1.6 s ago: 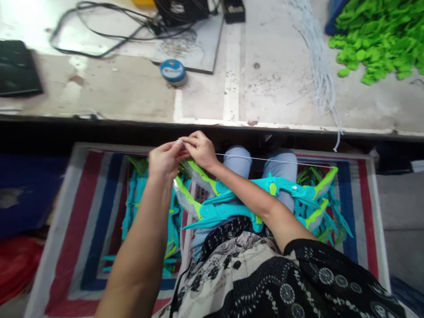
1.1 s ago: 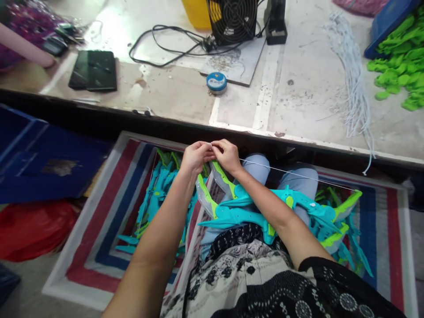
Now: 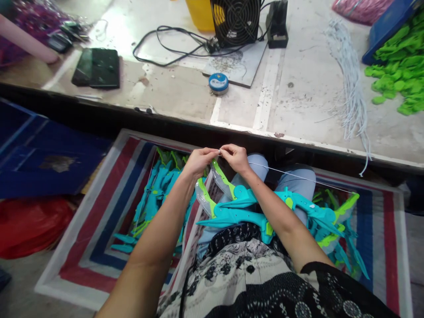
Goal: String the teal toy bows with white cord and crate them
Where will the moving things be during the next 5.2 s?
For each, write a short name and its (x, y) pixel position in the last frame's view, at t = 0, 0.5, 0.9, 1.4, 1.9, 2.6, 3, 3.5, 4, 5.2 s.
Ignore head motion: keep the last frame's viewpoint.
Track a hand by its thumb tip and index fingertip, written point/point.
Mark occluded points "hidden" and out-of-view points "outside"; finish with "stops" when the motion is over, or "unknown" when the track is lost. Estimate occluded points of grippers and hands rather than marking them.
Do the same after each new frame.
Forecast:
teal toy bow with green tips: (288, 201) (290, 202) (290, 204) (274, 196) (278, 193) stops
white cord: (290, 174) (290, 174) (289, 173) (263, 164) stops
white cord: hidden hidden hidden hidden (358, 154) (360, 182) (362, 183) (342, 225) (406, 272) (319, 197)
left hand: (223, 151)/(219, 153) (223, 151)/(221, 153) (220, 155)/(224, 154) (207, 138)/(207, 139) (254, 165)/(252, 157) (299, 209)/(293, 195) (335, 238)/(335, 238) (372, 193)/(377, 198) (408, 276)/(397, 278) unknown
right hand: (221, 150)/(218, 152) (222, 151)/(218, 154) (227, 151)/(225, 153) (309, 156)/(301, 156) (352, 169)/(350, 169) (368, 261)/(362, 255) (369, 255)/(362, 251) (342, 296)/(335, 296) (418, 283)/(404, 263) (373, 278)/(353, 269)

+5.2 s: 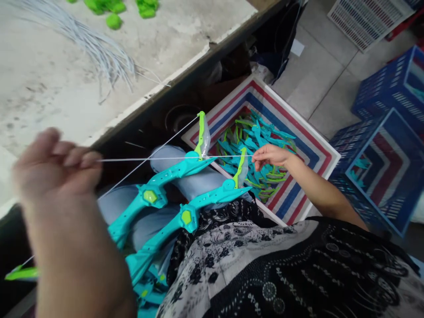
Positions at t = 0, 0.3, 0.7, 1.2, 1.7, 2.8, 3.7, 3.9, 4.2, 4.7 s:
white cord: (172, 159) (172, 180) (205, 195) (196, 191) (207, 176) (201, 177) (197, 191) (201, 177) (199, 191) (202, 177)
right hand: (253, 159)/(252, 163) (248, 158)/(249, 163) (241, 156)/(240, 161) (216, 163)/(215, 162) (195, 163)/(193, 165) (187, 162)/(185, 163) (184, 162)/(185, 164) (185, 166)/(190, 169) (182, 167)/(189, 169) (190, 151)/(191, 154)

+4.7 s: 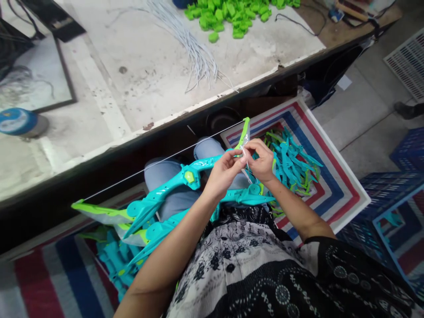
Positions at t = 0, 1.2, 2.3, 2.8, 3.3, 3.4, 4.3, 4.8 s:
teal toy bow with green tips: (213, 210) (213, 210) (205, 201) (213, 200) (212, 198) (213, 198) (209, 199) (208, 200)
white cord: (246, 173) (289, 151) (289, 155) (288, 155) (289, 155) (288, 155) hidden hidden
left hand: (248, 157)/(244, 156) (288, 147)/(281, 153) (277, 158)/(278, 159) (285, 159)/(287, 160) (289, 159)/(285, 158) (288, 160)/(284, 155) (287, 158)/(284, 153) (284, 160)/(283, 152)
right hand: (244, 148)/(241, 151) (287, 152)/(284, 151) (291, 156)/(289, 153) (289, 152)/(287, 154) (291, 152)/(287, 154) (288, 153)/(285, 154) (285, 150)/(282, 153) (282, 151)/(281, 154)

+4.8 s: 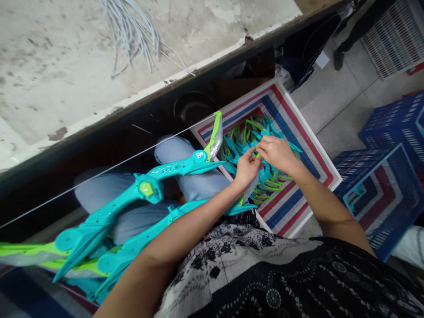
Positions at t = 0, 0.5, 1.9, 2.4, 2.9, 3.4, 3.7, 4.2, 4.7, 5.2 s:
teal toy bow with green tips: (178, 213) (185, 221) (184, 223) (184, 223) (200, 214) (185, 243) stops
white cord: hidden hidden (128, 240) (161, 227) (172, 218) (163, 238) (150, 271) (147, 298) (148, 296) (136, 310)
left hand: (261, 157)/(260, 147) (262, 153)/(258, 155) (98, 279)/(106, 277) (4, 309)/(18, 304) (41, 289)/(48, 290) outside outside outside outside outside
right hand: (259, 148)/(258, 150) (261, 147)/(253, 146) (120, 244)/(115, 243) (96, 269)/(107, 264) (106, 261)/(121, 254) outside outside outside outside outside

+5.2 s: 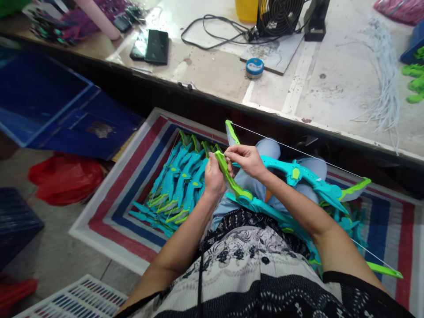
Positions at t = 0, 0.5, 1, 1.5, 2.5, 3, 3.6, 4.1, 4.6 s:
teal toy bow with green tips: (286, 224) (286, 224) (286, 221) (281, 214) (281, 215) (283, 214) (284, 213) stops
white cord: (352, 241) (352, 239) (320, 208) (302, 195) (304, 195) (302, 190) stops
left hand: (210, 148)/(227, 162) (212, 148)/(227, 163) (215, 152)/(226, 158) (222, 155)/(225, 155) (223, 161)/(223, 158) (223, 149)/(222, 153) (224, 145)/(224, 147) (225, 146)/(224, 150) (229, 153)/(228, 152)
right hand: (223, 154)/(226, 159) (224, 154)/(225, 157) (224, 155)/(225, 157) (222, 155)/(220, 156) (223, 142)/(224, 145) (219, 159)/(217, 162) (225, 145)/(220, 145) (224, 149)/(219, 142) (227, 149)/(224, 152)

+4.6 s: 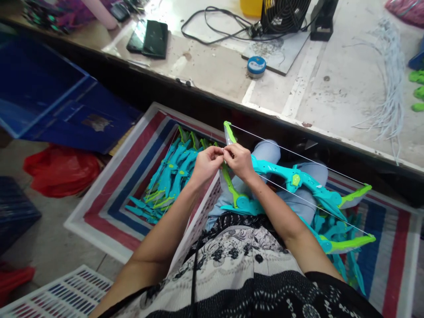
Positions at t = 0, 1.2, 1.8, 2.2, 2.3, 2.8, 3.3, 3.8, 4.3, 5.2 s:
teal toy bow with green tips: (295, 179) (295, 179) (295, 179) (296, 180) (295, 180) (293, 174) (284, 178) (277, 182) (276, 179) (288, 172)
teal toy bow with green tips: (280, 217) (286, 219) (283, 218) (288, 224) (287, 222) (305, 222) (295, 202) (269, 212) (264, 207) (264, 207)
white cord: (298, 155) (298, 155) (298, 155) (298, 155) (298, 155) (275, 163) (270, 172) hidden hidden hidden
white cord: (298, 196) (299, 197) (284, 188) (284, 188) (284, 188) (294, 201) (310, 222) (285, 243) (364, 241) (364, 241)
small green plastic piece: hidden hidden hidden hidden hidden hidden hidden hidden (418, 110) (412, 121)
left hand: (225, 156)/(225, 154) (232, 160)/(232, 162) (221, 156)/(221, 151) (237, 215)/(246, 210) (248, 212)/(258, 204) (253, 207)/(258, 193) (253, 192)/(254, 189) (259, 199)/(257, 196) (277, 181)/(274, 171) (291, 174)/(286, 165)
right hand: (224, 151)/(221, 154) (232, 158)/(230, 161) (244, 155)/(242, 152) (278, 185)/(282, 169) (279, 182)/(281, 168) (286, 180)/(277, 169) (296, 167)/(290, 163) (321, 191)/(318, 187) (417, 114)/outside (413, 125)/(409, 116)

